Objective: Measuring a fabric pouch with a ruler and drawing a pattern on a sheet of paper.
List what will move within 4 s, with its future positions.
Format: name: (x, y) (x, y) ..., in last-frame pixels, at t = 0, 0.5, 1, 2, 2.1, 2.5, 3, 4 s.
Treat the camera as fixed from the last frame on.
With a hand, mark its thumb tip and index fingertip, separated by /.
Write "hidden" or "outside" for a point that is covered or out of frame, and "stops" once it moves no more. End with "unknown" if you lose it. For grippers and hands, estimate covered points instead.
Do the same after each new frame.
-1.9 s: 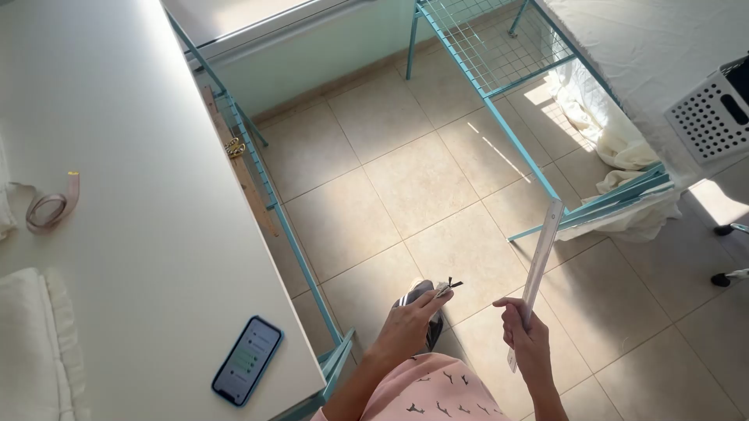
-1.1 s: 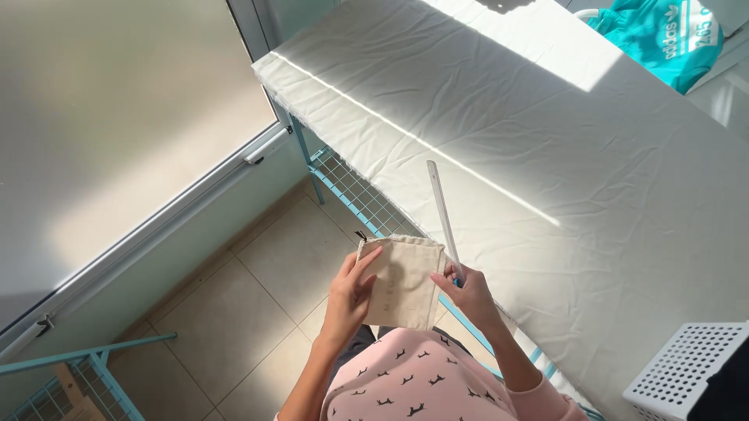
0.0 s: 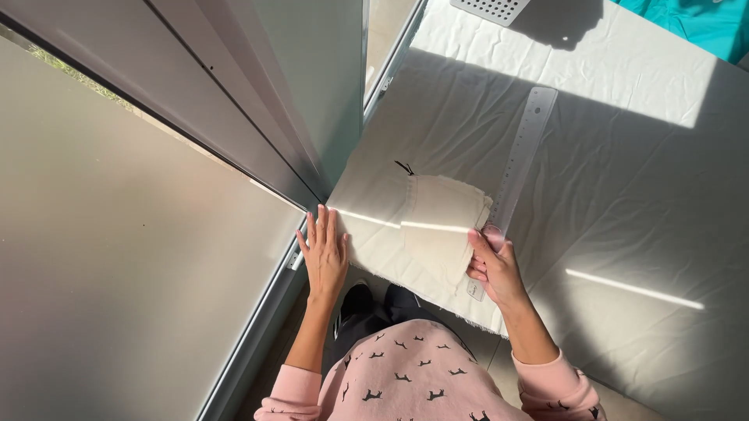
cream fabric pouch: (445, 225) (386, 206) (383, 206) (373, 226) (373, 226) (373, 226) (374, 214) (371, 213)
clear plastic ruler: (511, 187) (429, 189) (421, 188) (596, 223) (637, 244) (631, 251) (550, 216) (429, 219)
large white fabric sheet: (585, 193) (585, 193) (585, 193) (585, 193) (569, 191) (564, 202) (550, 187) (550, 187)
left hand: (346, 235)/(334, 210) (330, 242)/(318, 217) (345, 206)/(340, 205) (387, 176)/(394, 157) (406, 163)/(411, 141) (425, 133)/(430, 109) (373, 191)/(388, 169) (372, 242)/(375, 215)
right hand: (471, 228)/(480, 249) (419, 213)/(427, 224) (411, 213)/(422, 223) (582, 258)/(573, 253) (622, 286)/(622, 266) (635, 284)/(647, 258) (533, 251)/(526, 251) (430, 255)/(444, 255)

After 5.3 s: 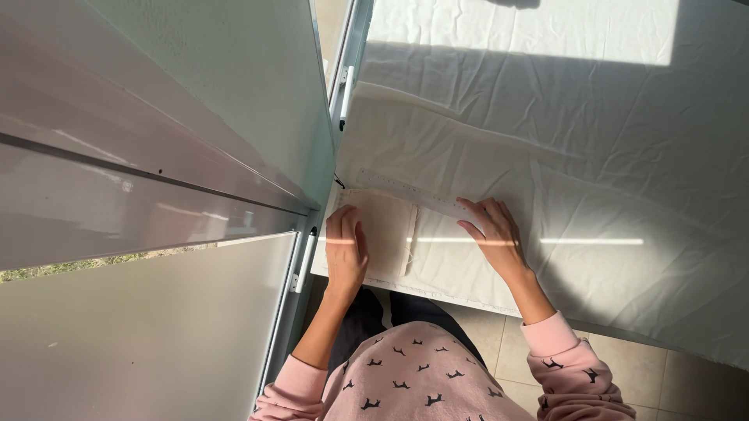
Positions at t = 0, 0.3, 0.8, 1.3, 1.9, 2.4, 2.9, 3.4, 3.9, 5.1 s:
clear plastic ruler: (421, 200) (407, 192) (402, 191) (410, 198) (405, 213) stops
left hand: (359, 224)/(361, 210) (375, 211)/(374, 198) (375, 212)/(368, 200) (384, 223)/(386, 211) (385, 224)/(384, 203) (384, 225)/(384, 209) (383, 226)/(384, 209) (383, 226)/(382, 210) (382, 226)/(380, 208) (376, 225)/(386, 206)
right hand: (459, 222)/(458, 202) (439, 211)/(437, 192) (436, 208)/(430, 189) (452, 219)/(448, 200) (433, 226)/(430, 208) (429, 227)/(427, 209) (431, 227)/(429, 210) (430, 228)/(429, 211) (434, 228)/(431, 211) (463, 220)/(458, 210)

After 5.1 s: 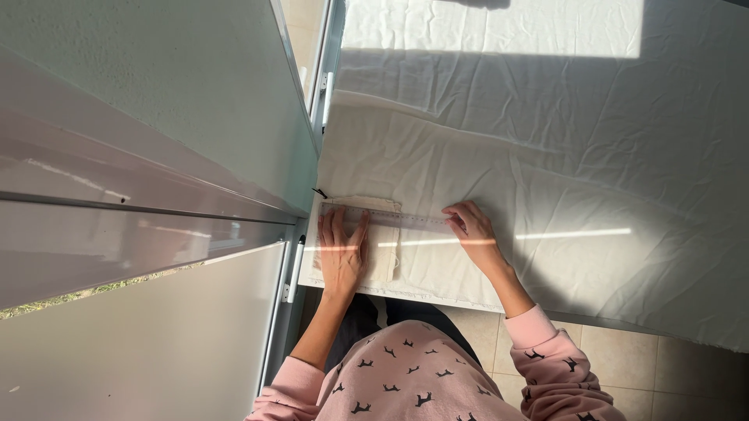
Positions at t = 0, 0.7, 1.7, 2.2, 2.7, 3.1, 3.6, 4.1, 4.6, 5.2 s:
blue marking pen: hidden (486, 223) (471, 224) (471, 222) (471, 222) (472, 221) (471, 221) (472, 222) (472, 221) (470, 227)
right hand: (448, 221)/(443, 211) (486, 226)/(483, 216) (468, 226)/(469, 218) (468, 225)/(469, 217) (468, 226)/(469, 217) (468, 226)/(468, 218) (468, 226)/(468, 216) (468, 226)/(469, 216) (468, 225)/(469, 216) (463, 229)/(465, 224)

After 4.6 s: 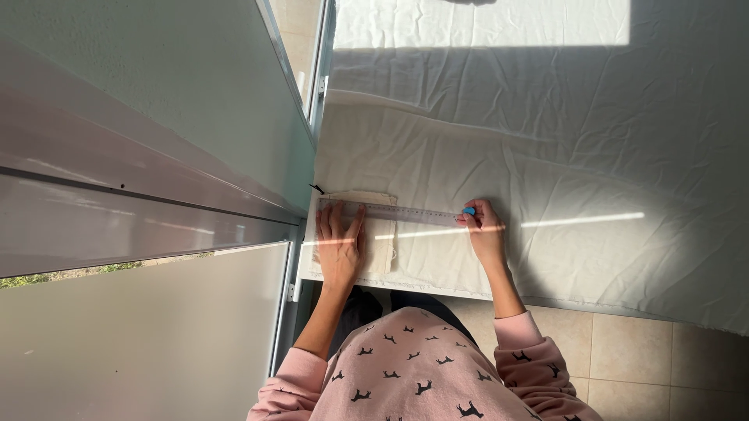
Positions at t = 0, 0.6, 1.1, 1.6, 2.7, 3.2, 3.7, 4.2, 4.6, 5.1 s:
blue marking pen: (469, 212) (466, 217) hidden hidden hidden hidden (429, 197) (410, 199) stops
left hand: (363, 224)/(365, 208) (361, 226)/(366, 209) (362, 225)/(367, 208) (364, 226)/(366, 207) (363, 226)/(366, 206) (362, 225)/(366, 205) (363, 225)/(366, 206) (360, 224)/(368, 204) (362, 226)/(370, 207) (398, 231)/(411, 206)
right hand: (465, 216)/(466, 206) (460, 218)/(461, 214) (428, 224)/(431, 209) (427, 224)/(426, 210) (427, 224)/(427, 209) (427, 223)/(427, 209) (426, 203)/(428, 191) (411, 207)/(410, 198) stops

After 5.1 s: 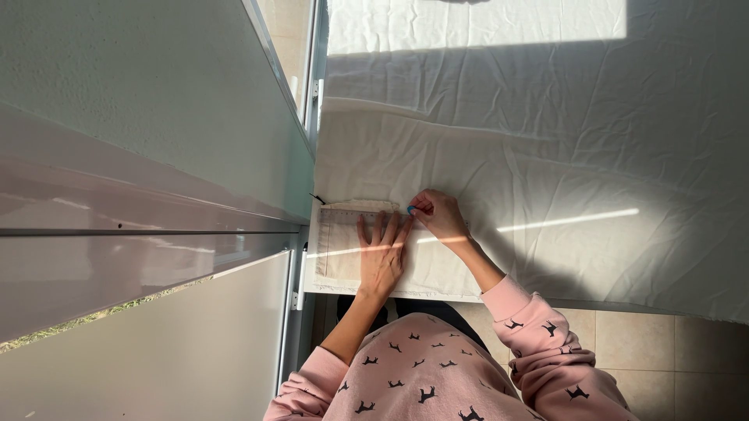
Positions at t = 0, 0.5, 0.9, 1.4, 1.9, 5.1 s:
blue marking pen: (413, 209) (412, 204) (436, 212) (436, 212) hidden hidden
left hand: (402, 240)/(415, 215) (405, 246)/(414, 216) (404, 247)/(414, 216) (402, 245)/(409, 217) (394, 245)/(380, 221) outside
right hand: (414, 215)/(414, 207) (413, 207)/(414, 200) (435, 211)/(430, 203) (431, 229)/(427, 221) (433, 216)/(429, 216) outside

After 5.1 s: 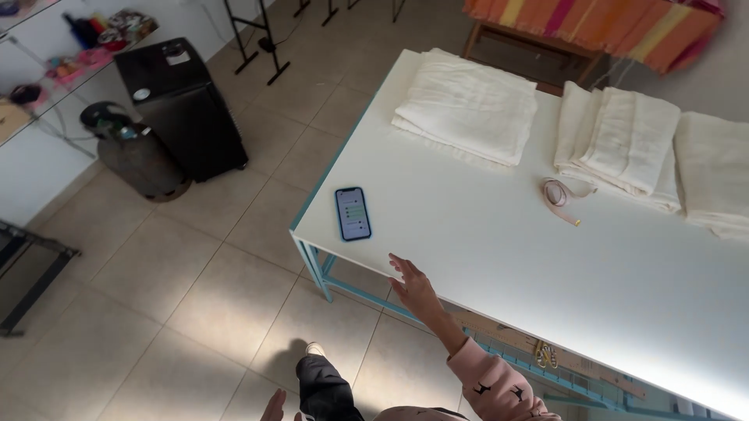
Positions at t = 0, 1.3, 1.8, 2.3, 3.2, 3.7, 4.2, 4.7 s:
right hand: (388, 280)/(390, 255) (310, 85)/(312, 69) (366, 67)/(365, 61) outside/(393, 5) outside outside outside outside

